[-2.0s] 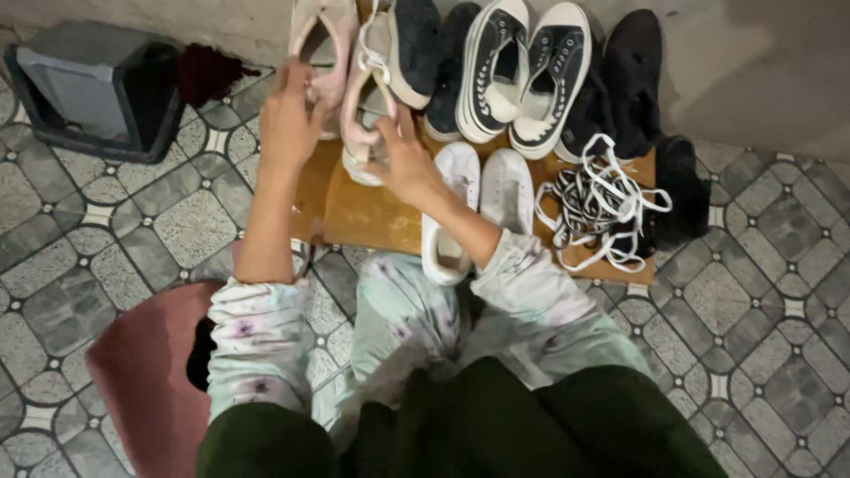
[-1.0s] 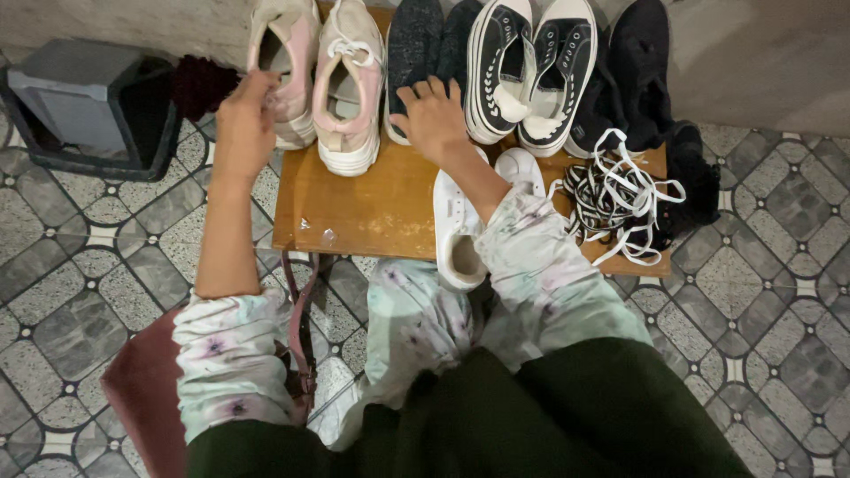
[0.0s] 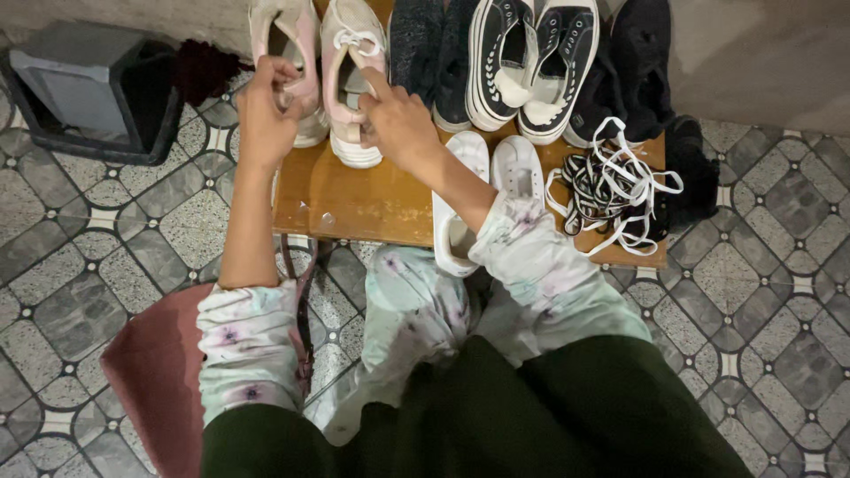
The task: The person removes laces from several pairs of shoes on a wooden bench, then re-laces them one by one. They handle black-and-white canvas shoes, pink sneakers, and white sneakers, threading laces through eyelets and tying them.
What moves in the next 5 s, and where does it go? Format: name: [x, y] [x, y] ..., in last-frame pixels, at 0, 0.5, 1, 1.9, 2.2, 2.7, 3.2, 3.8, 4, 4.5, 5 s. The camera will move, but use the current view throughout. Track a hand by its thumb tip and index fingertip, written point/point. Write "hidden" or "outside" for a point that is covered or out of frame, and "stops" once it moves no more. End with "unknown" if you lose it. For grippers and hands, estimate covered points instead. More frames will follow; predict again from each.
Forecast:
pink sneaker without laces: [287, 60] [286, 64] [296, 56] [298, 165] [298, 172] [312, 192] [338, 210] [358, 28] [363, 14] [367, 16] [376, 24]
pink sneaker with white laces: [355, 77] [351, 72] [366, 70] [385, 102] stops
left hand: [298, 99]/[289, 68] [302, 115]/[274, 74] [311, 104]/[297, 74] [317, 235]/[264, 187] [304, 235]/[232, 221] [318, 276]/[304, 272] [328, 297]/[306, 286] [363, 23]/outside [373, 41]/outside [383, 44]/outside [411, 67]/outside
right hand: [366, 144]/[363, 108] [371, 124]/[367, 95] [373, 132]/[369, 101] [392, 137]/[388, 94] [507, 201]/[504, 184] [520, 224]/[517, 212] [519, 217]/[515, 204] [530, 225]/[522, 213] [530, 225]/[524, 215] [527, 226]/[519, 216] [524, 226]/[517, 216]

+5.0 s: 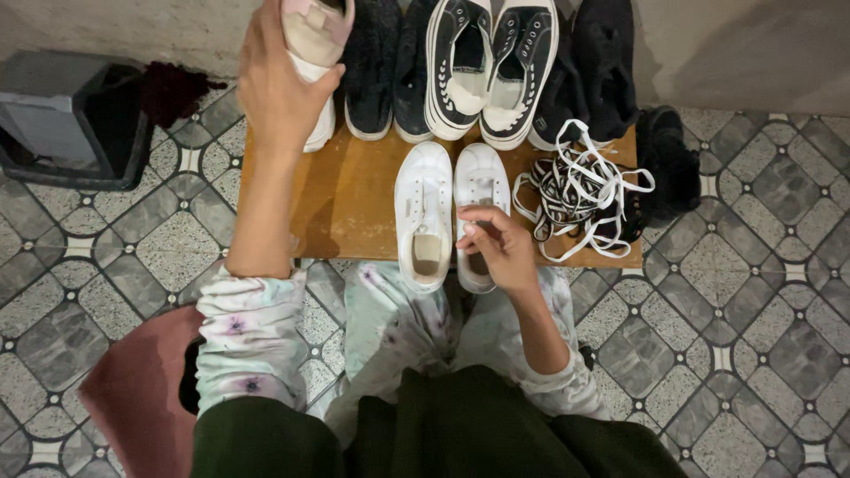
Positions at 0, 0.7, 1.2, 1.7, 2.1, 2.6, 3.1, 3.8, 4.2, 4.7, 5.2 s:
pink sneaker without laces: [316, 29] [344, 48] [347, 77] [342, 90] stops
white sneaker, left foot: [424, 215] [424, 215] [424, 215] [424, 215] [409, 212] [414, 208] [434, 199] stops
white shoelace: hidden hidden hidden hidden hidden hidden hidden hidden hidden [589, 210] [603, 108]
left hand: [342, 73]/outside [363, 117]/[326, 40] [366, 152]/[322, 82] [407, 250]/[382, 203] [417, 274]/[399, 251] [433, 276]/[399, 239] [457, 269]/[452, 246] [479, 234]/[471, 220] [479, 237]/[479, 224] [581, 265]/[594, 229] [520, 100]/[525, 93]
right hand: [470, 228]/[463, 218] [470, 227]/[463, 217] [475, 234]/[466, 224] [502, 238]/[500, 224] [451, 290]/[465, 263] [458, 282]/[470, 257] [639, 225]/[637, 219] [631, 187]/[626, 168] [632, 177]/[638, 150] [608, 222]/[602, 213] [681, 136]/[680, 132]

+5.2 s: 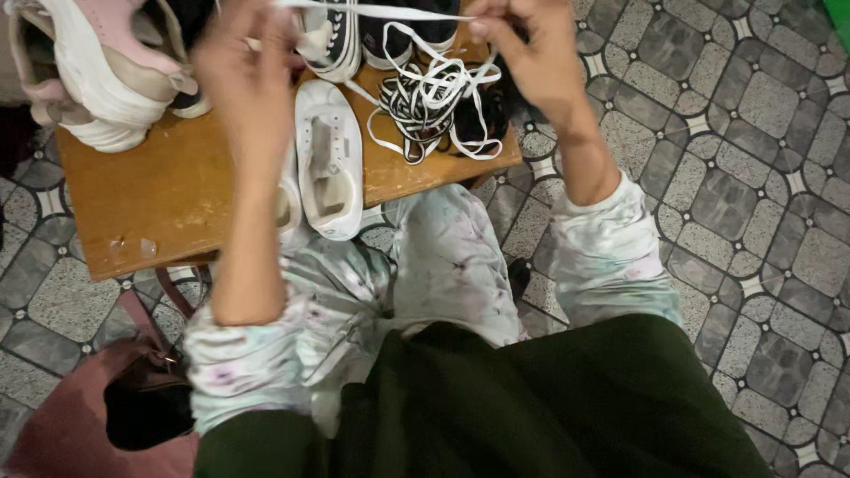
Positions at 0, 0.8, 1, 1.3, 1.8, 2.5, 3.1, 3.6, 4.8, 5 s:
white sneaker, left foot: [286, 186] [286, 186] [286, 186] [286, 186] [244, 181] [229, 180] stops
white sneaker, right foot: [328, 159] [328, 159] [328, 159] [328, 159] [328, 159] [316, 179] [328, 175] [325, 172] stops
white shoelace: [379, 11] [320, 93] [332, 135] [460, 188] [415, 158] [426, 180] [403, 189] [400, 189] [398, 181] [398, 180]
left hand: [275, 25]/[284, 15] [12, 146]/outside [9, 217]/outside [282, 268]/[286, 229] [235, 208]/[235, 164] [307, 195]/[309, 184] [318, 147]/[318, 140] [321, 149]/[322, 138] [317, 147]/[316, 137] [313, 145]/[311, 139]
right hand: [478, 22]/[475, 17] [702, 18]/[704, 0] [701, 26]/[723, 9] [566, 26]/[566, 16] [348, 189]/[338, 182] [351, 179]/[339, 178] [340, 137]/[334, 131] [349, 138]/[338, 129] [333, 133]/[326, 129] [332, 133]/[325, 131]

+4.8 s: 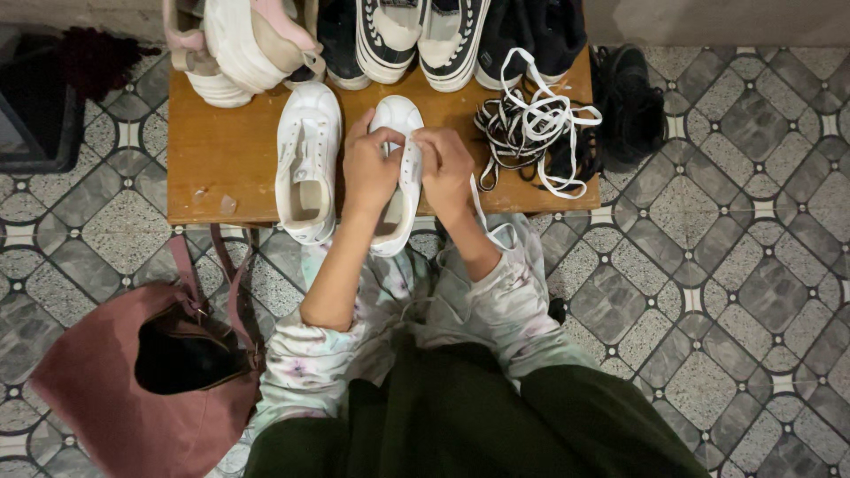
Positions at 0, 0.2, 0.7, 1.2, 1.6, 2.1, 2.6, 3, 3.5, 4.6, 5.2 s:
white shoelace: [477, 202] [478, 201] [475, 205] [475, 203] [475, 203] [280, 176] [310, 179] [361, 161] [333, 187] [460, 145] [569, 134]
left hand: [400, 151]/[401, 141] [399, 149]/[398, 142] [399, 151]/[403, 142] [393, 144]/[393, 144] [398, 153]/[399, 151] [43, 287]/[43, 266] [397, 142]/[394, 137] [321, 178]/[325, 178] [298, 235]/[265, 183] [385, 180]/[377, 140] [399, 199]/[387, 181]
right hand: [425, 142]/[420, 137] [424, 143]/[419, 139] [421, 143]/[417, 134] [410, 156]/[424, 120] [413, 183]/[428, 127] [401, 179]/[436, 127] [404, 179]/[440, 123] [396, 181]/[439, 121] [399, 179]/[428, 120] [534, 162]/[528, 156] outside

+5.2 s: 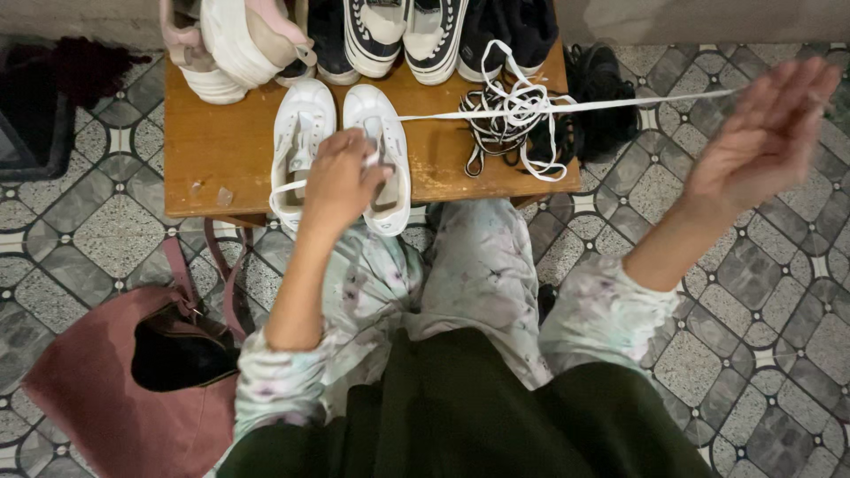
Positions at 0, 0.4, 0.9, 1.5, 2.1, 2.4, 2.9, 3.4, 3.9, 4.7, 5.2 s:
white sneaker, right foot: [379, 158] [378, 155] [385, 150] [384, 144] [382, 141] [381, 144] stops
white shoelace: [545, 109] [439, 125] [407, 179] [439, 90] [448, 89] [450, 95] [389, 164] [396, 167] [408, 185] [392, 175] [423, 155]
left hand: [388, 172]/[376, 156] [374, 173]/[368, 149] [373, 138]/[357, 111] [369, 123]/[359, 118] [358, 122]/[339, 99] [357, 123]/[336, 97] [358, 125]/[334, 98] [355, 126]/[337, 99] [356, 128]/[334, 100] [359, 159]/[367, 153] [324, 225]/[332, 210]
right hand: [818, 106]/[821, 66] [569, 51]/[587, 15] [365, 87]/[360, 80] [359, 100]/[363, 94] [374, 119]/[377, 107] [373, 121]/[376, 120] [425, 229]/[431, 233] [379, 141]/[384, 127] [378, 152]/[385, 146] [427, 182]/[425, 180] [458, 155]/[456, 146]

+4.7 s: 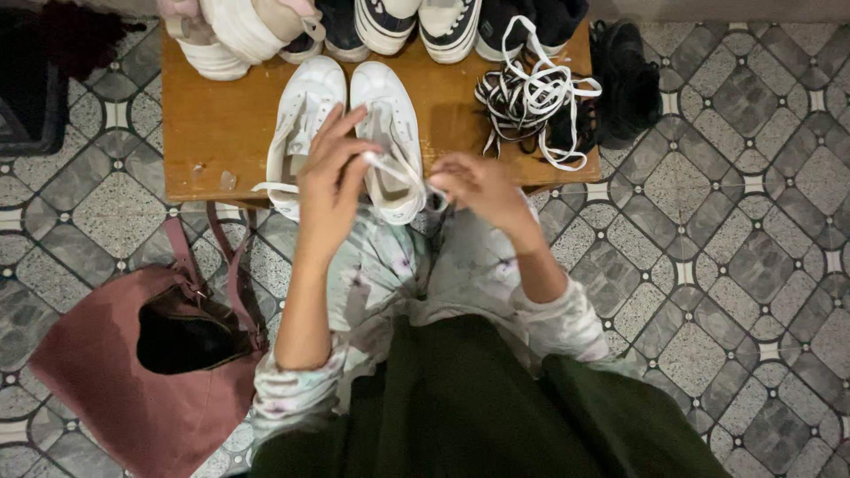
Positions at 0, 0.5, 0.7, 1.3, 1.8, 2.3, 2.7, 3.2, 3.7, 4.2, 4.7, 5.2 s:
white shoelace: [402, 173] [438, 158] [455, 158] [559, 142] [582, 144] [411, 164] [451, 226] [385, 129] [345, 84] [347, 101] stops
left hand: [369, 158]/[378, 151] [332, 231]/[340, 215] [337, 242]/[356, 226] [378, 152]/[366, 112] [401, 158]/[420, 140] [320, 180]/[336, 175] [378, 213]/[404, 173] [378, 134]/[369, 130] [303, 52]/[294, 54] [377, 135]/[369, 113] [363, 127]/[366, 111] [369, 127]/[369, 109]
right hand: [439, 180]/[437, 176] [475, 156]/[473, 146] [527, 158]/[517, 151] outside [841, 155]/outside [508, 166]/[502, 131] [516, 112]/[508, 95] [390, 120]/[390, 109] [387, 119]/[389, 111] [389, 124]/[390, 117] stops

